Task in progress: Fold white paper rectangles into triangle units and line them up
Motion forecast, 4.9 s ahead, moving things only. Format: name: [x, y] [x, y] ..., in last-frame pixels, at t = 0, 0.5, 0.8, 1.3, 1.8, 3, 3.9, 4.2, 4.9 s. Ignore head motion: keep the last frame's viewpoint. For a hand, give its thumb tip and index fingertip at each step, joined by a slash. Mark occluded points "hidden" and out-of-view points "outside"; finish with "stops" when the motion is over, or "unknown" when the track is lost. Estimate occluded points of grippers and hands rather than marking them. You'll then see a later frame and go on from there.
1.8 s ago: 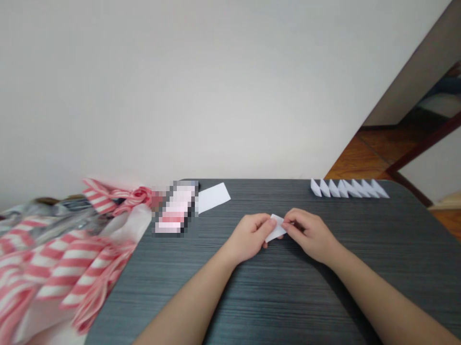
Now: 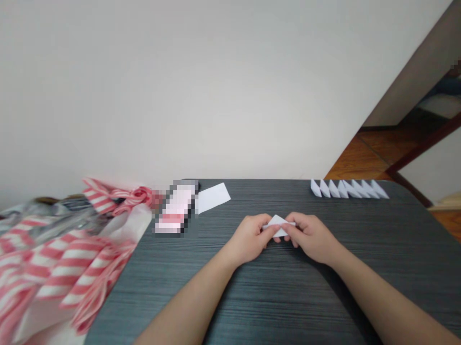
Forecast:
folded white paper: [278, 225] [279, 226] [281, 225] [283, 225] [280, 225] [277, 220] [274, 223] [281, 233] [282, 244]
left hand: [279, 226]/[279, 239] [280, 227]/[278, 241] [279, 226]/[278, 239] [279, 226]/[278, 239] [276, 224]/[274, 240] [270, 218]/[269, 234] [272, 222]/[272, 229] [278, 229]/[277, 236] [282, 238]/[282, 234]
right hand: [283, 226]/[287, 237] [281, 228]/[285, 239] [283, 227]/[286, 238] [282, 228]/[285, 238] [284, 226]/[289, 238] [288, 221]/[291, 235] [285, 227]/[290, 239] [292, 219]/[283, 219] [284, 234]/[286, 232]

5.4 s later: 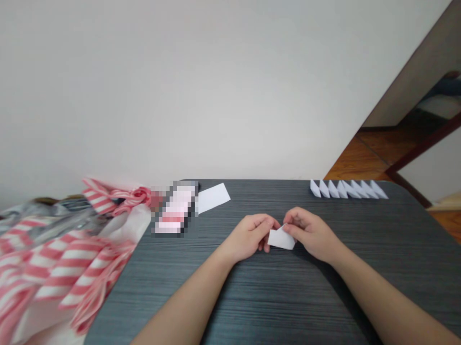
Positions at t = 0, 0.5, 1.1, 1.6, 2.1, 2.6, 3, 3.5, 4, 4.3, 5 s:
folded white paper: [282, 239] [279, 226] [276, 223] [276, 222] [277, 219] [277, 220] [275, 222] [276, 222] [275, 222] [276, 222] [280, 217]
left hand: [274, 220]/[280, 233] [275, 221]/[274, 227] [274, 219]/[274, 226] [276, 221]/[275, 234] [278, 224]/[281, 230] [277, 223]/[279, 233] [279, 227]/[279, 239] [279, 228]/[278, 238] [277, 230]/[277, 241] [278, 230]/[278, 240] [276, 221]/[275, 232]
right hand: [282, 228]/[285, 227] [282, 228]/[281, 223] [284, 235]/[282, 222] [286, 227]/[284, 231] [286, 223]/[285, 223] [285, 223]/[289, 234] [284, 225]/[289, 236] [283, 226]/[287, 238] [281, 228]/[284, 237] [283, 228]/[286, 240] [285, 223]/[291, 235]

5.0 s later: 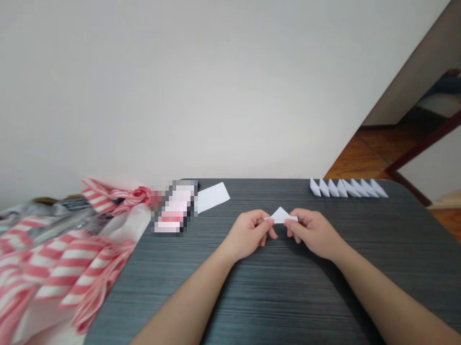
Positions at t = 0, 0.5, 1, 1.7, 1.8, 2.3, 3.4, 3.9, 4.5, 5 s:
folded white paper: [280, 217] [281, 217] [281, 216] [280, 215] [280, 215] [263, 224] [251, 230] [264, 219] [274, 216] [273, 221]
left hand: [276, 221]/[275, 231] [277, 220]/[274, 230] [276, 219]/[273, 230] [276, 220]/[273, 230] [276, 220]/[273, 230] [220, 211]/[223, 203] [185, 210]/[175, 200] [262, 228]/[262, 216] [275, 222]/[276, 224] [273, 221]/[272, 224]
right hand: [285, 222]/[290, 235] [286, 222]/[291, 235] [285, 225]/[287, 232] [286, 222]/[290, 232] [288, 219]/[293, 231] [270, 229]/[275, 243] [256, 237]/[263, 251] [273, 225]/[277, 237] [284, 220]/[288, 231] [282, 222]/[285, 233]

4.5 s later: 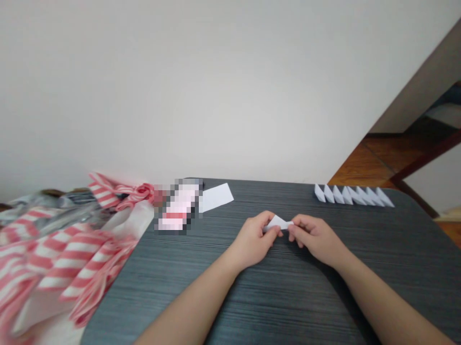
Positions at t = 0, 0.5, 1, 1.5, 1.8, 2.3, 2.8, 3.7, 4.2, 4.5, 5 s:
right hand: [289, 227]/[292, 239] [286, 229]/[288, 240] [290, 225]/[292, 240] [290, 224]/[294, 237] [290, 228]/[288, 230] [288, 229]/[278, 224] [286, 231]/[283, 230] [288, 225]/[286, 231] stops

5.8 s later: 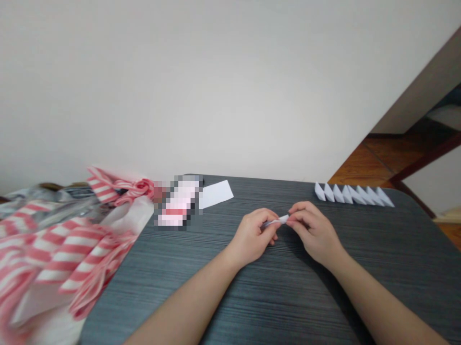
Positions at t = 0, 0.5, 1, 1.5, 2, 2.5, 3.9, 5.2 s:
right hand: [291, 220]/[289, 225] [286, 226]/[286, 225] [287, 224]/[286, 227] [286, 226]/[286, 231] [286, 227]/[284, 232] [290, 229]/[285, 234] [286, 230]/[288, 241] [289, 227]/[293, 239]

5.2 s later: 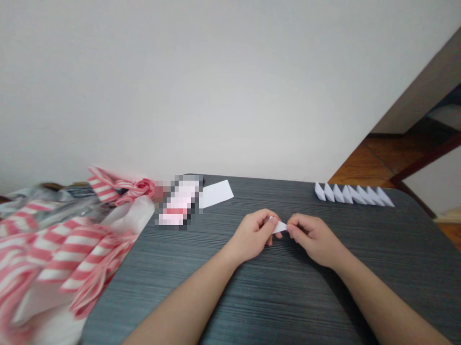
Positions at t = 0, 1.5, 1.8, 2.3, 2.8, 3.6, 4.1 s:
folded white paper: [279, 226] [284, 247] [290, 228] [283, 223] [280, 219] stops
left hand: [279, 220]/[281, 227] [284, 234]/[286, 235] [280, 227]/[277, 230] [279, 225]/[280, 225] [279, 222]/[280, 223] [276, 220]/[282, 221] [275, 220]/[284, 224]
right hand: [288, 227]/[292, 239] [287, 232]/[289, 239] [289, 227]/[284, 231] [292, 222]/[289, 225] [292, 222]/[291, 219] [291, 225]/[282, 221] [288, 229]/[283, 225]

